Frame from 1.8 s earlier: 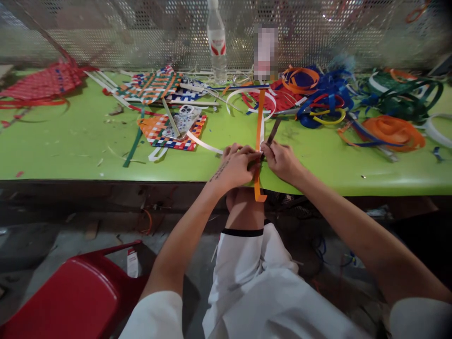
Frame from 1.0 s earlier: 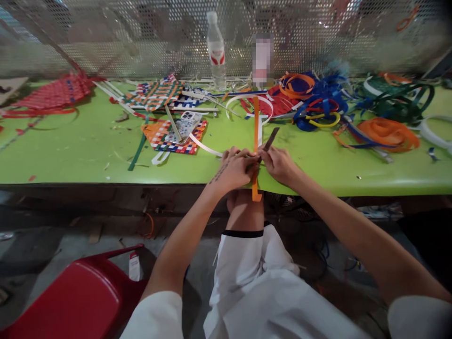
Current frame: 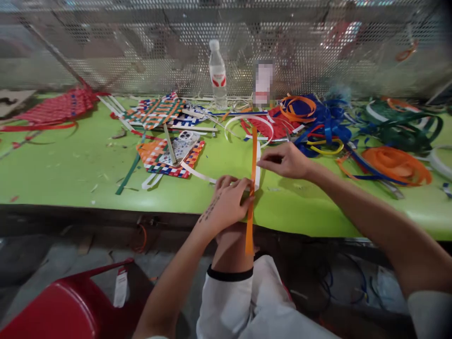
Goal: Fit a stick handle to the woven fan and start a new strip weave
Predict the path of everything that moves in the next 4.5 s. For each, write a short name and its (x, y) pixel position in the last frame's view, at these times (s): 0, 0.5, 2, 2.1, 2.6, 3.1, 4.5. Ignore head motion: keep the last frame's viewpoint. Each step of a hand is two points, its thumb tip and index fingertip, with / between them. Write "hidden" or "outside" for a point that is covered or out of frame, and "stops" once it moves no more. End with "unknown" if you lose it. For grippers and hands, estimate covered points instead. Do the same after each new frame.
right hand: (257, 166)/(263, 168) (253, 187)/(259, 185) (260, 196)/(252, 193) (261, 195)/(252, 193) (266, 184)/(251, 190) (268, 182)/(252, 191) (260, 197)/(248, 193)

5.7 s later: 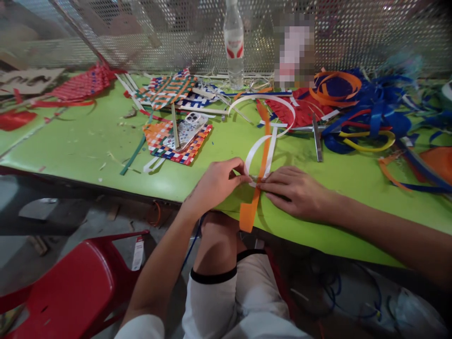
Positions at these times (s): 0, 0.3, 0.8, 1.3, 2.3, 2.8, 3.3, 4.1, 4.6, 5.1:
folded white plastic strip: (255, 180) (255, 181) (258, 174) (263, 174) (254, 182) (256, 178) (255, 178) (262, 176) stops
left hand: (249, 178)/(245, 178) (253, 176)/(252, 156) (247, 178)/(260, 178) (247, 181)/(267, 184) (250, 174)/(242, 157) (253, 174)/(260, 173) (253, 177)/(262, 172) (254, 180)/(259, 176) (253, 181)/(255, 180) (255, 181)/(254, 177)

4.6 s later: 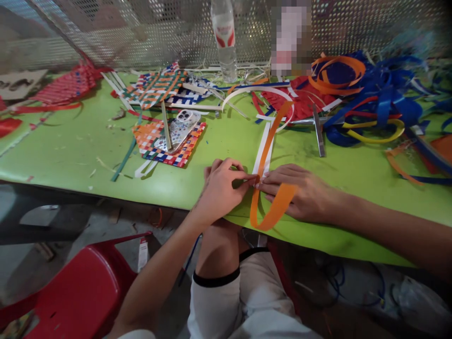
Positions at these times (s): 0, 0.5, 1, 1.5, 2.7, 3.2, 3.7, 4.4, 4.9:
left hand: (252, 180)/(254, 180) (254, 181)/(253, 177) (255, 180)/(252, 178) (255, 180)/(250, 179) (258, 174)/(263, 179) (256, 177)/(258, 181) (257, 180)/(265, 174) (257, 182)/(263, 180) (257, 178)/(265, 178)

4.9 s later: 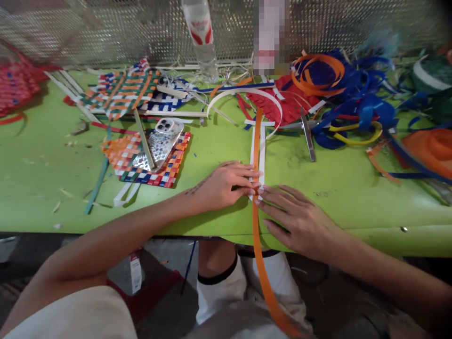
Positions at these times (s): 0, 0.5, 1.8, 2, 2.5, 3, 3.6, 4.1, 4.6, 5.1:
slim metal blade tool: (308, 137) (308, 137) (308, 137) (308, 137) (308, 137) (308, 137) (331, 175) (290, 183) (288, 182) (285, 188)
right hand: (267, 217)/(255, 205) (262, 219)/(254, 203) (261, 216)/(253, 204) (261, 215)/(253, 205) (261, 216)/(253, 204) (280, 174)/(280, 179) (281, 170)/(285, 172) (249, 193)/(263, 194) (248, 190)/(259, 195) (249, 193)/(257, 200)

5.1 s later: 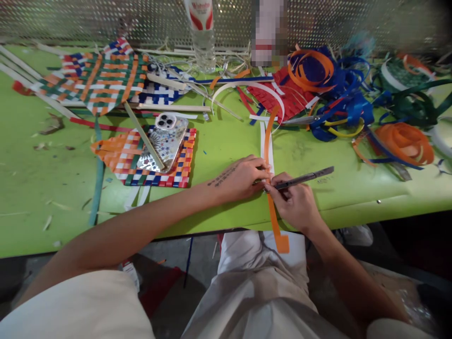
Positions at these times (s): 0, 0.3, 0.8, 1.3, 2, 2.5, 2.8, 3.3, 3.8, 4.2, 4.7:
folded white plastic strip: (270, 176) (272, 180) (273, 183) stops
slim metal blade tool: (301, 179) (309, 176) (316, 203) (308, 204) (308, 207) (305, 203) (296, 219) (294, 225) (292, 223) (291, 221) (289, 216)
right hand: (266, 186)/(273, 192) (271, 186)/(276, 188) (282, 187)/(281, 190) (276, 191)/(275, 195) (277, 193)/(277, 198) (287, 198)/(287, 192) (286, 211)/(272, 206) (282, 215)/(268, 205) (280, 211)/(265, 206) (282, 210)/(266, 206) (281, 206)/(263, 204)

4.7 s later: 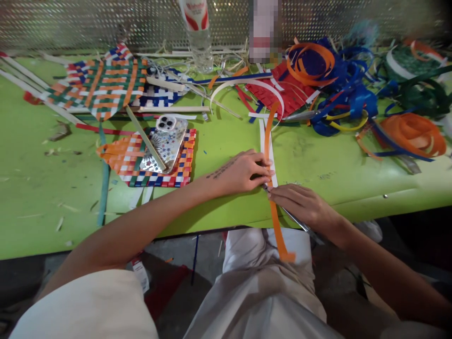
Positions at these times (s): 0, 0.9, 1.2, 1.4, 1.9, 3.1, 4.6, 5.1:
slim metal blade tool: (290, 213) (298, 218) (296, 214) (291, 209) (297, 210) stops
right hand: (282, 203)/(264, 201) (283, 207)/(269, 206) (282, 204)/(268, 203) (281, 203)/(267, 200) (282, 205)/(273, 205) (286, 207)/(273, 205) (283, 202)/(274, 207) (284, 201)/(270, 204)

